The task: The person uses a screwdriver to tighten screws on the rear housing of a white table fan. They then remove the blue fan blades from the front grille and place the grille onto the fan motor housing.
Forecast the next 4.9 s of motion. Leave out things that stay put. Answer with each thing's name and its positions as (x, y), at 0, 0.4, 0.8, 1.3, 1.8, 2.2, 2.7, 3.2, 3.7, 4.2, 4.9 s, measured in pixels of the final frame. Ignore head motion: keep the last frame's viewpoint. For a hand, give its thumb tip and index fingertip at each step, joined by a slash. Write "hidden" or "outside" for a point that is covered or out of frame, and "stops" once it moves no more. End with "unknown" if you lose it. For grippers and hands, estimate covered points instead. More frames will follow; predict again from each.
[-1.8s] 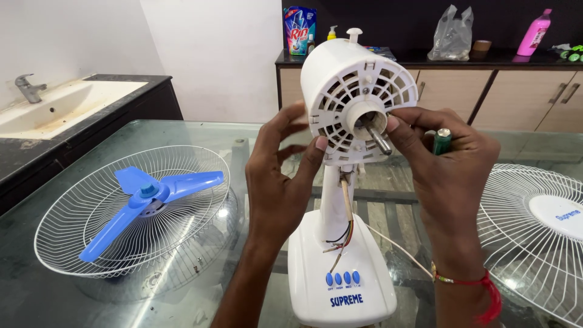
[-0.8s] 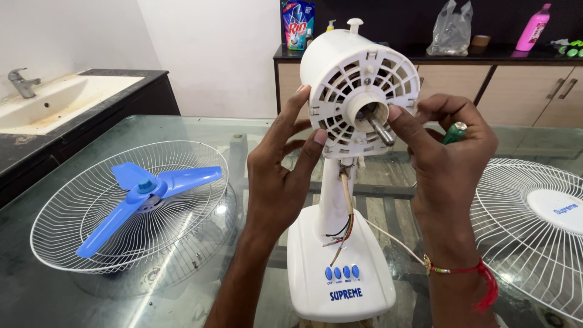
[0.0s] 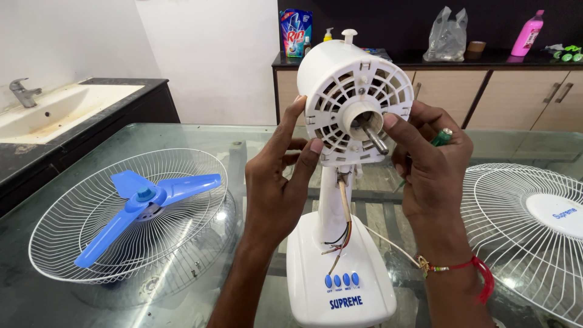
green screwdriver: (437, 143) (445, 140) (468, 125) (432, 134) (466, 164) (442, 173) (432, 174) (439, 170) (437, 170) (435, 168) (441, 158)
left hand: (318, 144)/(299, 101) (320, 144)/(301, 99) (319, 147)/(300, 101) (318, 151)/(301, 107) (322, 158)/(300, 110) (329, 158)/(294, 95) (339, 169)/(304, 99) stops
right hand: (389, 120)/(398, 108) (388, 127)/(405, 112) (441, 133)/(474, 97) (414, 142)/(429, 123) (440, 159)/(475, 150) (419, 171)/(465, 171) (407, 167)/(457, 168) (414, 163)/(465, 170) (412, 165)/(465, 170) (412, 166)/(457, 160) (433, 171)/(497, 194)

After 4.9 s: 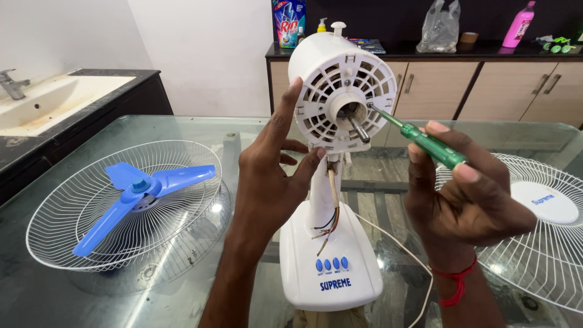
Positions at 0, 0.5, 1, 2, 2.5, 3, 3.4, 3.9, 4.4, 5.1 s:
green screwdriver: (421, 138) (415, 144) (413, 144) (415, 145) (417, 146) (410, 146) (414, 143) stops
left hand: (325, 154)/(291, 84) (318, 142)/(293, 86) (317, 141)/(292, 86) (316, 140)/(289, 86) (315, 141)/(291, 87) (316, 141)/(291, 87) (313, 139)/(292, 90) stops
right hand: (414, 151)/(470, 170) (411, 161)/(449, 162) (406, 161)/(442, 165) (410, 160)/(452, 159) (414, 159)/(455, 154) (400, 166)/(439, 167) (409, 158)/(454, 163) (409, 157)/(452, 165) (408, 157)/(448, 159) (405, 157)/(446, 165)

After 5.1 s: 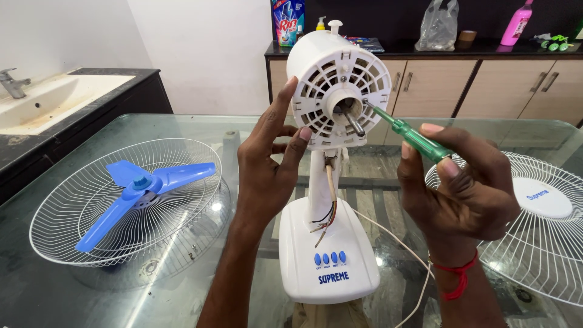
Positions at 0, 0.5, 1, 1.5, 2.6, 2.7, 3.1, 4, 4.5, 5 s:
right hand: (404, 151)/(442, 157) (395, 157)/(434, 166) (403, 151)/(439, 159) (411, 145)/(459, 151) (403, 146)/(445, 153) (402, 150)/(442, 156) (399, 153)/(441, 158) (401, 145)/(442, 147) (409, 144)/(455, 150) (401, 150)/(453, 159)

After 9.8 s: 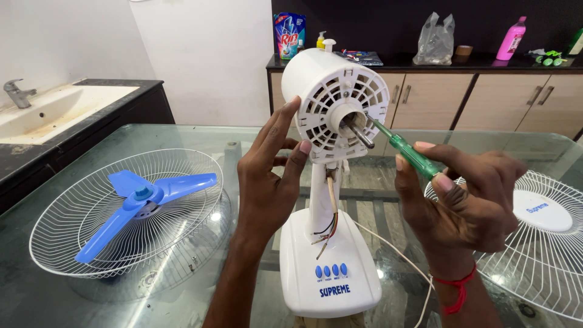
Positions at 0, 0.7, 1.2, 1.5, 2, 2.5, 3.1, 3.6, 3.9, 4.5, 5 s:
green screwdriver: (404, 149) (438, 156) (381, 187) (354, 202) (317, 223) (318, 232) (319, 232) (326, 226) (329, 222) (371, 243) (369, 233)
left hand: (309, 144)/(294, 101) (309, 144)/(294, 99) (272, 142)/(269, 128) (232, 158)/(226, 150) (210, 243)/(201, 230) (193, 252)/(189, 242) (202, 231)/(204, 230) (210, 228)/(213, 221) (228, 214)/(236, 204) (294, 201)/(294, 182) (323, 191)/(324, 162)
right hand: (401, 163)/(443, 180) (425, 166)/(481, 177) (357, 203)/(345, 187) (322, 229)/(306, 203) (318, 244)/(301, 215) (318, 251)/(305, 223) (315, 248)/(306, 223) (320, 243)/(312, 220) (324, 238)/(313, 214) (327, 225)/(331, 197) (341, 216)/(336, 186)

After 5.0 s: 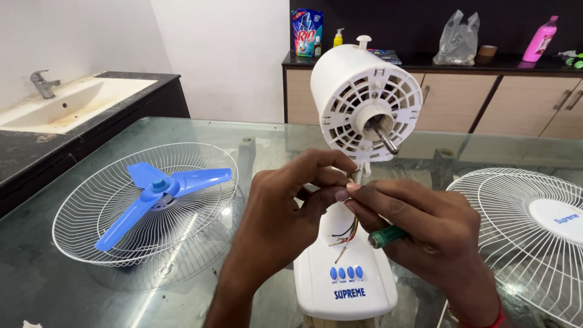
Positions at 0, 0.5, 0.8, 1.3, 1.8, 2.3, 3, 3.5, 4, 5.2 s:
green screwdriver: (388, 236) (397, 216) (402, 208) (418, 201) (406, 206) (437, 198) (431, 200) (430, 199) (441, 200) (401, 197)
small metal screw: (349, 185) (364, 175) (366, 171) (372, 167) (355, 148) (339, 127) (344, 120) (342, 119) hidden (349, 121)
left hand: (343, 191)/(346, 163) (330, 146)/(305, 116) (339, 143)/(318, 117) (368, 174)/(369, 154) (347, 153)/(348, 139) (337, 134)/(331, 123) (343, 129)/(335, 120) (343, 128)/(335, 127) (342, 122)/(314, 119) (321, 138)/(300, 105)
right hand: (359, 217)/(356, 187) (379, 192)/(373, 173) (386, 192)/(378, 167) (376, 176)/(382, 159) (372, 178)/(368, 159) (399, 160)/(407, 142) (383, 164)/(395, 140) (383, 163)/(395, 138) (400, 165)/(407, 151) (394, 213)/(395, 184)

